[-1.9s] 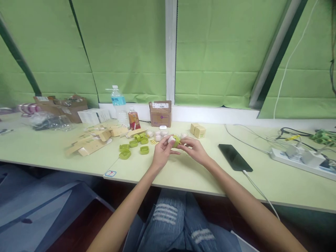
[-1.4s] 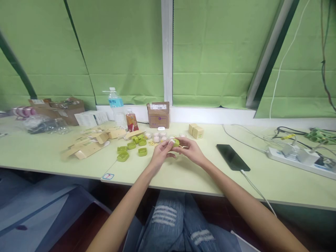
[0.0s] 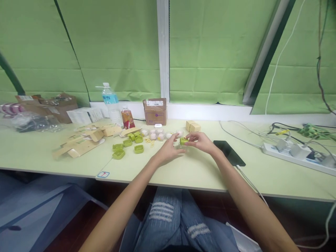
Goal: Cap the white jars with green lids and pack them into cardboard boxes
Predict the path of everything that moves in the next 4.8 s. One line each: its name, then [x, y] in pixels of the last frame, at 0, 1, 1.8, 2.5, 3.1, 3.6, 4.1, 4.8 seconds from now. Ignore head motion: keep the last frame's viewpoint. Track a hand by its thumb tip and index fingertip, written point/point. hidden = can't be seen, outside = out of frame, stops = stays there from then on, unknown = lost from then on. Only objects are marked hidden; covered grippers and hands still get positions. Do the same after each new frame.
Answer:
green plastic lid: [183, 141] [181, 141] [182, 145] [181, 148] [182, 146] [181, 146] hidden hidden
small tan cardboard box: [82, 148] [82, 148] [82, 148] [82, 148] [95, 142] [110, 134] [192, 128] [172, 153]
left hand: [186, 152]/[181, 135] [185, 152]/[182, 138] [185, 153]/[184, 144] [173, 146]/[173, 138] unknown
right hand: [184, 144]/[185, 141] [181, 142]/[183, 140] [182, 147]/[182, 144] [183, 145]/[183, 144] [179, 150]/[178, 144] [175, 147]/[176, 131] [176, 143]/[176, 130] [182, 136]/[160, 148]

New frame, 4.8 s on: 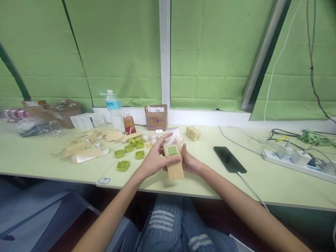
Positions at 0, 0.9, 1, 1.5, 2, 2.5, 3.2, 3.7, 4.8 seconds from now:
green plastic lid: hidden hidden hidden hidden hidden hidden [182, 149] [174, 144] [172, 154]
small tan cardboard box: [174, 160] [172, 164] [172, 165] [173, 166] [174, 167] [176, 156] [165, 158] [168, 159] [172, 158]
left hand: [180, 159]/[173, 135] [169, 148]/[163, 146] [169, 149]/[162, 137] [169, 149]/[170, 146] [171, 152]/[172, 150] [175, 171]/[176, 142] [167, 149]/[165, 150] [170, 149]/[169, 152] [167, 148]/[165, 147]
right hand: [183, 142]/[161, 153] [171, 155]/[171, 147] [171, 155]/[173, 147] [172, 155]/[172, 143] [173, 154]/[170, 148] [176, 143]/[175, 149] [175, 156]/[177, 148] [168, 152]/[169, 140] [175, 146]/[176, 144]

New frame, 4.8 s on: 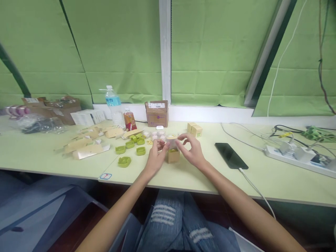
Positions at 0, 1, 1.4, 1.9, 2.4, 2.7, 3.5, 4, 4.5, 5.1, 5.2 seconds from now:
green plastic lid: [124, 162] [124, 162] [124, 162] [124, 162] [124, 162] [124, 162] [124, 162] [169, 156] [170, 158] stops
small tan cardboard box: [173, 154] [175, 156] [176, 157] [175, 155] [194, 145] [198, 133] stops
left hand: [168, 144]/[166, 143] [175, 151]/[174, 148] [176, 154]/[174, 149] [175, 156]/[175, 150] [171, 155]/[174, 151] [171, 154]/[173, 153] [124, 165]/[119, 158] [163, 161]/[162, 159] [155, 152]/[157, 152] [156, 152]/[156, 154] [160, 150]/[161, 152]
right hand: [177, 143]/[177, 140] [175, 149]/[171, 147] [176, 150]/[172, 149] [176, 154]/[171, 152] [194, 144]/[195, 142] [200, 134]/[198, 133] [177, 146]/[172, 144] [163, 159]/[163, 149] [162, 169]/[160, 150] [168, 147]/[169, 147] [167, 148]/[167, 146]

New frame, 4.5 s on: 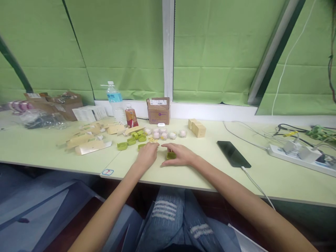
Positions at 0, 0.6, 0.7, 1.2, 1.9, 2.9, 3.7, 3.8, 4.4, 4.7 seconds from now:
green plastic lid: [171, 155] [171, 157] [171, 157] [172, 156] [167, 150] stops
small yellow strip: hidden [156, 148] [159, 146] [170, 142] [169, 148] hidden hidden hidden hidden hidden
left hand: [156, 149]/[158, 149] [157, 149]/[158, 151] [162, 147]/[162, 149] [174, 157]/[172, 143] [171, 156]/[172, 145] [170, 156]/[171, 147] stops
right hand: [163, 166]/[162, 147] [170, 144]/[170, 144] [169, 145]/[169, 143] [170, 145]/[170, 146] [170, 151]/[169, 151] [170, 152]/[169, 157] [169, 153]/[169, 160] [169, 153]/[170, 159] [168, 151]/[167, 153] [168, 152]/[166, 156]

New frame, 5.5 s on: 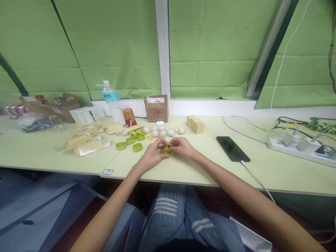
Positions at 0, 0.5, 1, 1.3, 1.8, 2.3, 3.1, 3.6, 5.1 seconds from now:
green plastic lid: [168, 150] [169, 151] [168, 151] [168, 151] [170, 152] [170, 150] [166, 143] [171, 142] [171, 146]
left hand: [170, 156]/[168, 146] [170, 157]/[168, 147] [170, 157]/[166, 148] [170, 157]/[167, 148] [172, 159]/[168, 148] [173, 159]/[167, 147] [169, 146]/[162, 139] [170, 144]/[167, 148] [170, 150]/[169, 153]
right hand: [167, 150]/[170, 147] [168, 151]/[169, 150] [171, 150]/[172, 151] [171, 149]/[171, 150] [168, 153]/[173, 150] [171, 153]/[171, 150] [165, 153]/[162, 142] [168, 151]/[169, 141] [166, 156]/[166, 148]

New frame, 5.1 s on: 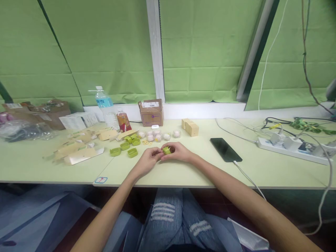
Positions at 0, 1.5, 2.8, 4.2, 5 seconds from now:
green plastic lid: [166, 150] [165, 153] [165, 154] [162, 152] [158, 149]
small round white jar: [166, 137] [178, 140] [179, 141] [173, 134] [159, 145]
left hand: [166, 154]/[165, 157] [166, 158]/[170, 148] [169, 160]/[168, 159] [166, 157]/[161, 146] [163, 153]/[156, 146]
right hand: [162, 161]/[161, 152] [179, 132]/[178, 135] [178, 131]/[184, 142] [170, 134]/[171, 131] [159, 149]/[155, 144]

